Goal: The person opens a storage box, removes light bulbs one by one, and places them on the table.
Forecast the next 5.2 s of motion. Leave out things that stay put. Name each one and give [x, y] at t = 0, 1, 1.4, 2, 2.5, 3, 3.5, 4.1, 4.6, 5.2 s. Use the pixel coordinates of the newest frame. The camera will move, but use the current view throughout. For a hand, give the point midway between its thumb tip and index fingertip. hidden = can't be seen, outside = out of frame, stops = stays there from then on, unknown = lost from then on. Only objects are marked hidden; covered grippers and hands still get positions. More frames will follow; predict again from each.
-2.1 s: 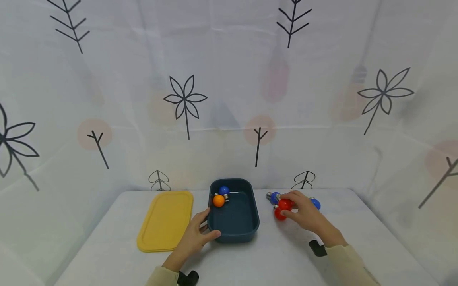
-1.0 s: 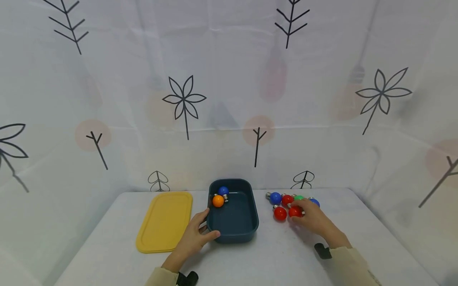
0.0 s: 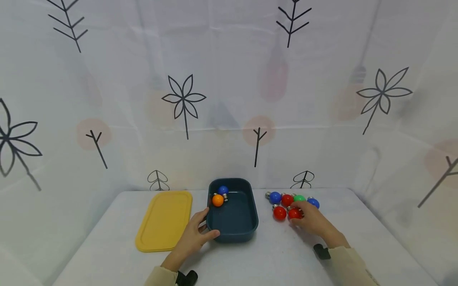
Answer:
right hand: [297, 215] [292, 211] [284, 212] [261, 206] [241, 199] [226, 196] [221, 196] [219, 201] [221, 204] [223, 207]

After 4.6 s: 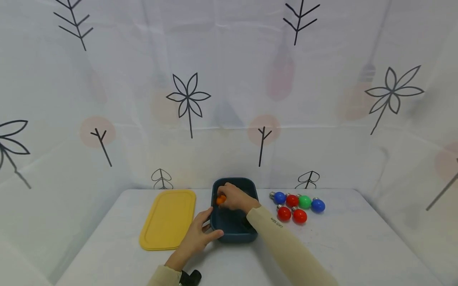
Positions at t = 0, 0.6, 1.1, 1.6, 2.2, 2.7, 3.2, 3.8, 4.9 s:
orange light bulb: [221, 199] [224, 202] [224, 202] [226, 194] [248, 194] [274, 200] [293, 205] [308, 207] [317, 213]
right hand: [225, 204] [227, 207] [226, 205] [229, 198] [249, 198] [274, 202] [295, 208] [310, 208] [319, 216]

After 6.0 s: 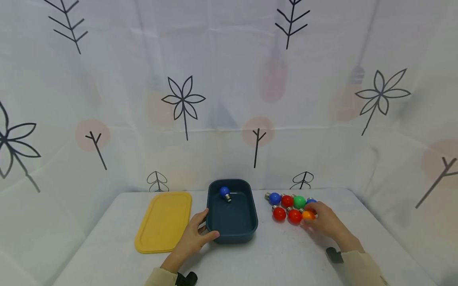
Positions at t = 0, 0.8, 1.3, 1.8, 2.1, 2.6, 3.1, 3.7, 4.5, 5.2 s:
right hand: [310, 218] [304, 212] [284, 209] [265, 204] [256, 201] [242, 195] [228, 190] [225, 191] [225, 195] [226, 198]

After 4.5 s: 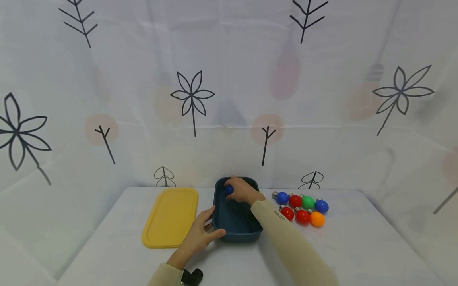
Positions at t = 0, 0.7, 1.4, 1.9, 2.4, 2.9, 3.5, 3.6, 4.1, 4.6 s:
blue light bulb: [229, 190] [229, 194] [226, 188] [231, 187] [256, 190] [281, 195] [306, 199] [311, 199] [325, 207] [328, 212]
right hand: [232, 193] [233, 196] [229, 190] [234, 189] [259, 191] [283, 197] [310, 201] [315, 201] [330, 208] [334, 215]

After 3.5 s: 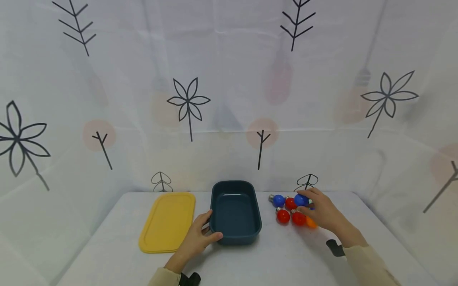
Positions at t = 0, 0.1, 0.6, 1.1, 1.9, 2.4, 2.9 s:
blue light bulb: [301, 200] [305, 201] [319, 208] [322, 213] [323, 216] stops
right hand: [305, 202] [309, 203] [324, 209] [328, 216] [327, 219] stops

